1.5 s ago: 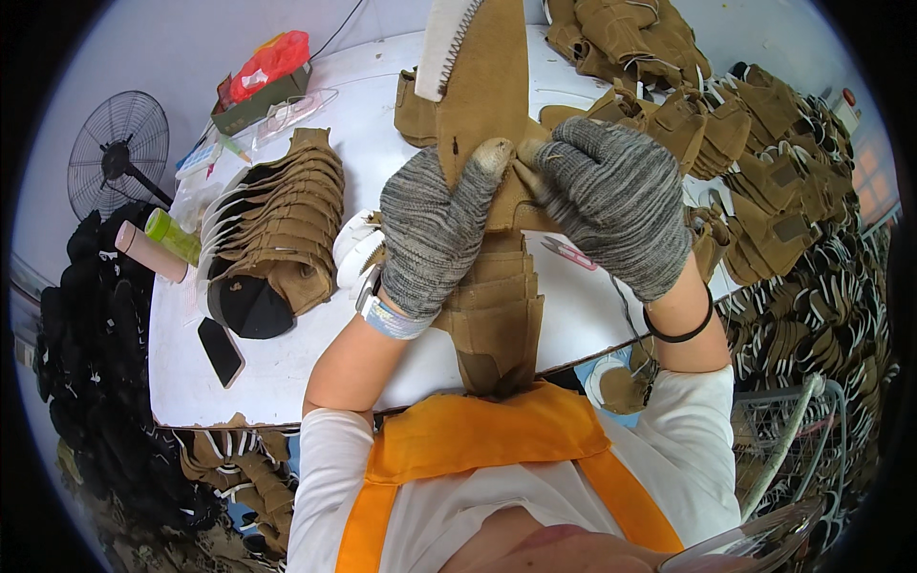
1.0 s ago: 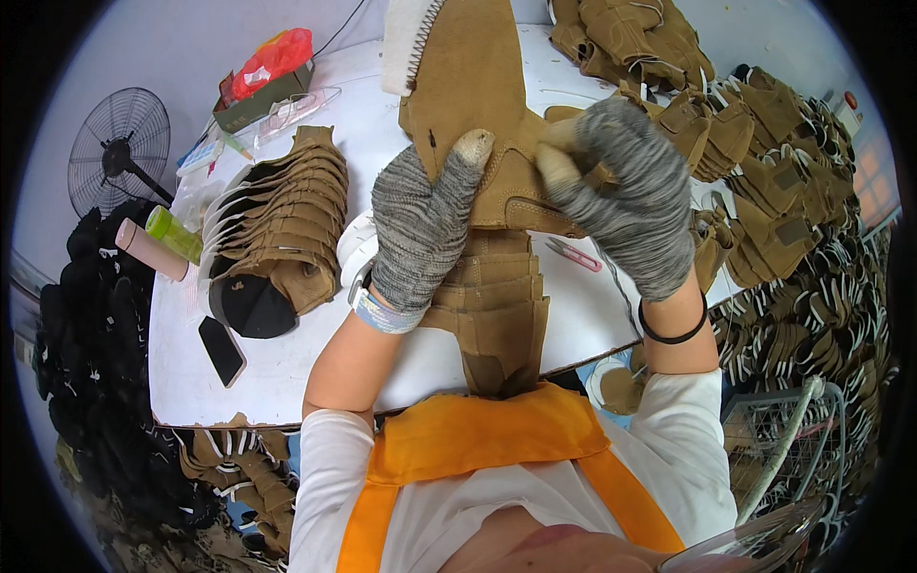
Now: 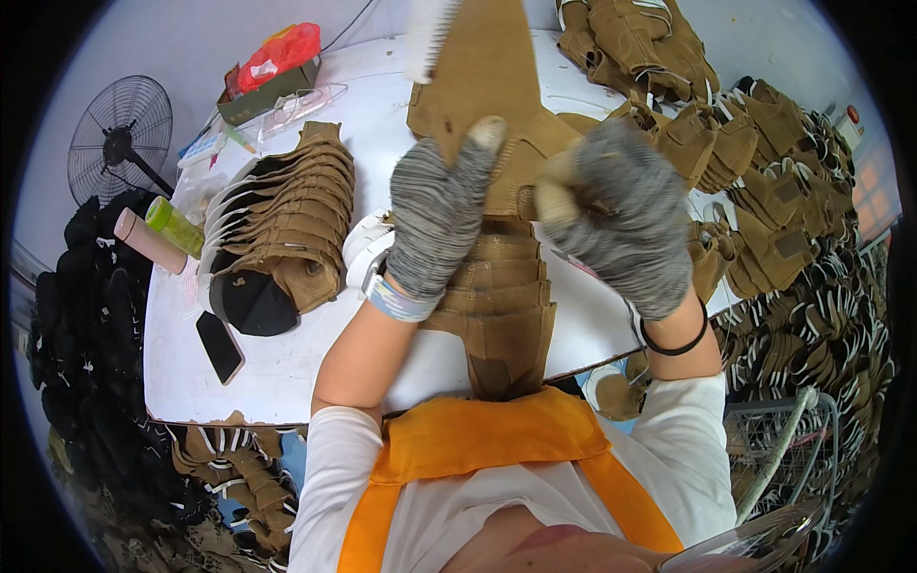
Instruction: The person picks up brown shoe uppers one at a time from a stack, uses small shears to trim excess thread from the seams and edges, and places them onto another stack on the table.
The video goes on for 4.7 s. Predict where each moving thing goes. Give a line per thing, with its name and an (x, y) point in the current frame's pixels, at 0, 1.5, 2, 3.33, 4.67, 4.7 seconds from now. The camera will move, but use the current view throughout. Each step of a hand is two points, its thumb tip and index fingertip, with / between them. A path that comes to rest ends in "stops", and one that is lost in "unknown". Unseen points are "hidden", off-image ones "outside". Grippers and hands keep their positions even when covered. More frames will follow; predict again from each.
brown shoe upper with white toe edge: (490, 107) (449, 164) (461, 167) (442, 168) stops
left hand: (496, 129)/(489, 129) (387, 184)/(418, 141) (400, 188)/(425, 129) (386, 183)/(414, 131) (397, 185)/(413, 131) (395, 185)/(412, 131)
right hand: (553, 194)/(566, 164) (605, 210)/(615, 140) (551, 206)/(553, 182) (523, 187)/(522, 169) (538, 173)/(545, 149) (544, 167)/(552, 144)

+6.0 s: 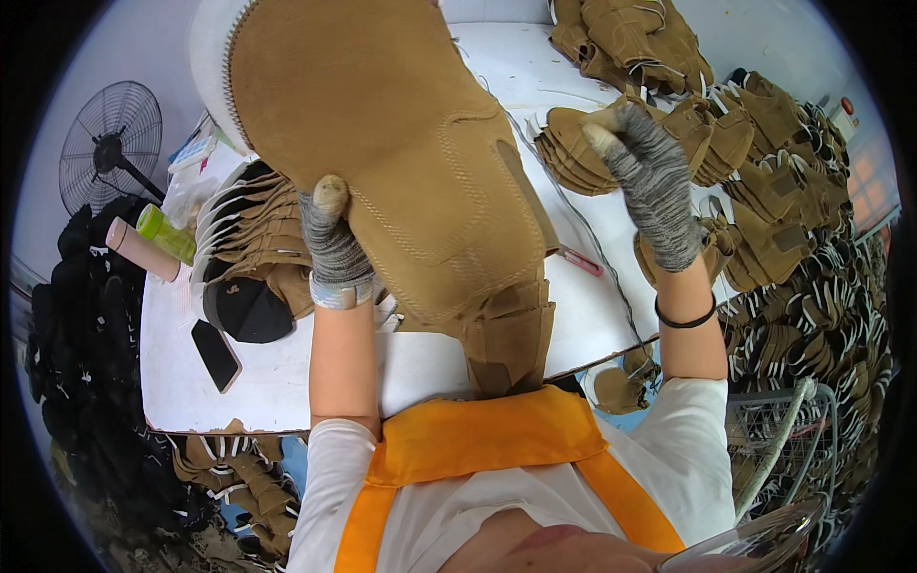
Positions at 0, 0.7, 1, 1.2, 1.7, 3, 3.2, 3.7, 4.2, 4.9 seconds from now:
brown shoe upper with white toe edge: (401, 150) (479, 69) (475, 63) (456, 73) (436, 160) (483, 207) stops
brown shoe upper with white toe edge: hidden (435, 93) (435, 93) (435, 93) (435, 93) (412, 100) (418, 105) (427, 65) (367, 76) (465, 130)
left hand: (329, 186)/(351, 132) (468, 138)/(451, 102) (510, 101)/(475, 62) (496, 105)/(467, 74) (432, 188)/(416, 172) (441, 206)/(440, 207) (445, 207)/(446, 200) (442, 204)/(441, 205) (407, 151)/(413, 120) (383, 134)/(448, 110)
right hand: (585, 138)/(582, 124) (555, 106)/(559, 75) (546, 83)/(559, 51) (523, 85)/(523, 68) (481, 152)/(478, 152) (450, 99)/(456, 76) (446, 87)/(451, 69) (456, 31)/(460, 25) (498, 28)/(500, 21) (530, 183)/(578, 107)

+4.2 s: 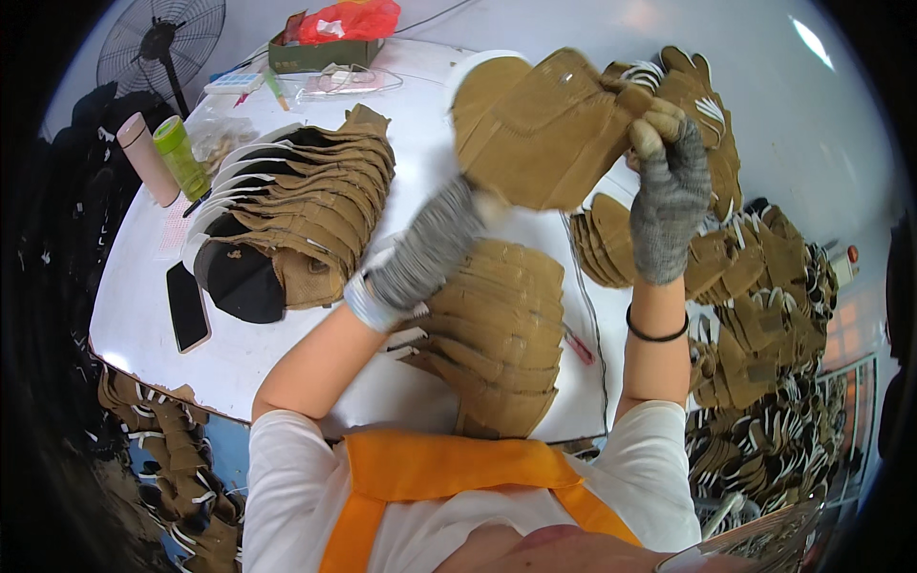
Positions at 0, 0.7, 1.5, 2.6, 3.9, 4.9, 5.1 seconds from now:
brown shoe upper with white toe edge: (545, 132) (636, 259) (639, 274) (666, 296) (661, 307) (691, 330) (704, 339)
small pink thread shears: (576, 344) (576, 344) hidden hidden (644, 276) (688, 309) (674, 320)
left hand: (501, 203)/(507, 168) (493, 178)/(556, 183) (507, 203)/(555, 199) (524, 243)/(554, 219) (546, 298)/(547, 222) (575, 302)/(569, 255) (585, 323)/(582, 269)
right hand: (637, 133)/(639, 125) (613, 293)/(663, 233) (632, 269)/(645, 258) (701, 268)/(695, 242) (631, 302)/(671, 243) (678, 316)/(713, 271) (651, 320)/(693, 272)

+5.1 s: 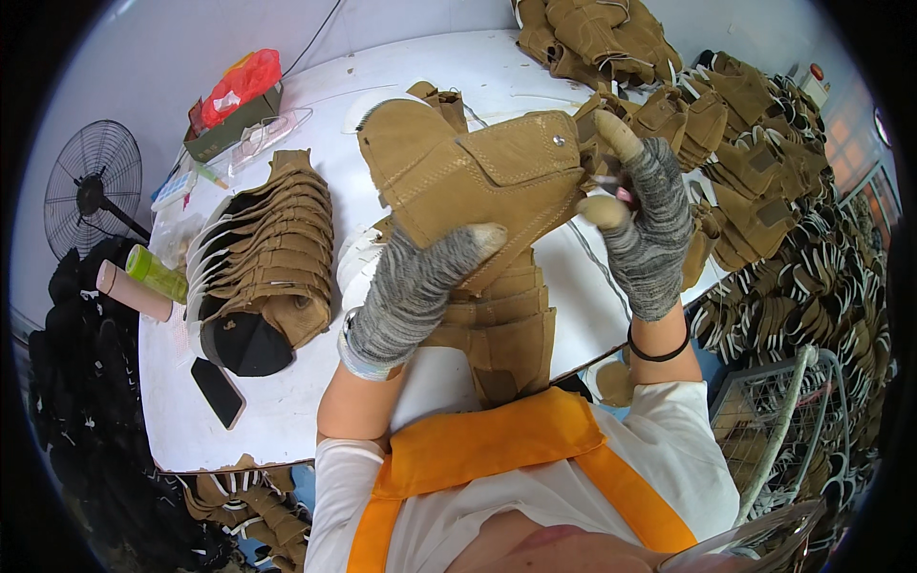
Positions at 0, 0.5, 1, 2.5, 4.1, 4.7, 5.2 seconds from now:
brown shoe upper with white toe edge: (470, 179) (459, 141) (460, 143) (449, 133) (450, 142) (463, 128) (465, 155)
small pink thread shears: (613, 189) (596, 218) (580, 245) (698, 216) (580, 189) (592, 177) (660, 146)
left hand: (496, 234)/(484, 188) (519, 244)/(511, 209) (493, 234)/(504, 198) (497, 225)/(468, 170) (365, 174)/(414, 133) (375, 186)/(410, 157) (403, 198)/(415, 139)
right hand: (574, 199)/(592, 131) (627, 198)/(639, 177) (550, 214)/(543, 175) (665, 207)/(640, 188) (551, 191)/(543, 203) (564, 164)/(563, 143) (584, 175)/(588, 131)

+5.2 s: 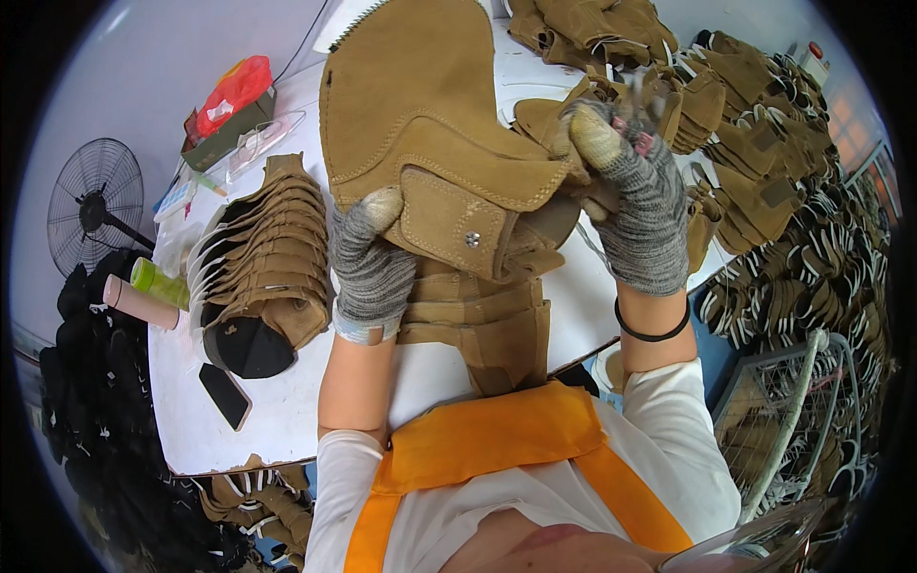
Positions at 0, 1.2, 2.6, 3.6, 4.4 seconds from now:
brown shoe upper with white toe edge: (437, 150) (524, 115) (534, 120) (431, 112) (440, 118)
small pink thread shears: (642, 126) (616, 168) (639, 170) (535, 223) (540, 187)
left hand: (377, 199)/(390, 139) (320, 185)/(390, 133) (466, 242)/(442, 220) (427, 197)/(431, 171) (454, 206)/(457, 174)
right hand: (563, 162)/(563, 115) (570, 162)/(560, 159) (601, 149)/(599, 129) (503, 186)/(505, 142) (487, 205)/(513, 148)

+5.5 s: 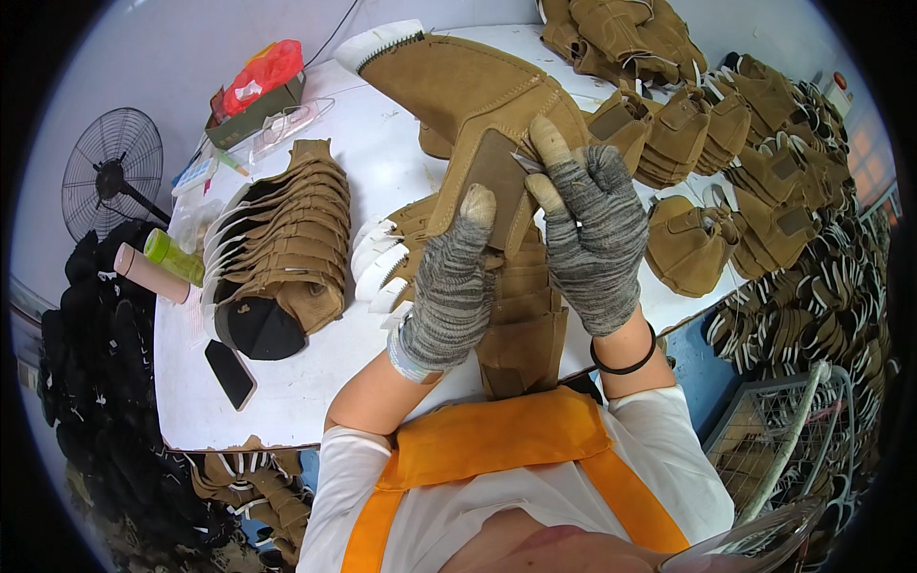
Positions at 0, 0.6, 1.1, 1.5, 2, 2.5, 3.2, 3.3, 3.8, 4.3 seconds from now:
brown shoe upper with white toe edge: (487, 122) (482, 123) (491, 124) (465, 130) (451, 126) (562, 104) (450, 157) (451, 151) (474, 175) (476, 185)
small pink thread shears: (533, 166) (539, 163) (563, 208) (573, 229) (581, 246) hidden hidden hidden hidden hidden
left hand: (475, 194)/(511, 183) (497, 216)/(512, 202) (495, 204)/(513, 202) (403, 187)/(441, 163) (445, 218)/(402, 163) (579, 274)/(579, 235) (456, 184)/(446, 183) (456, 185)/(445, 182) (465, 153)/(444, 129) (472, 176)/(444, 182)
right hand: (535, 184)/(539, 129) (563, 185)/(541, 135) (567, 174)/(565, 129) (612, 172)/(619, 140) (576, 258)/(582, 232) (639, 153)/(587, 125) (486, 161)/(480, 141) (501, 149)/(487, 134) (531, 149)/(503, 177) (520, 174)/(495, 198)

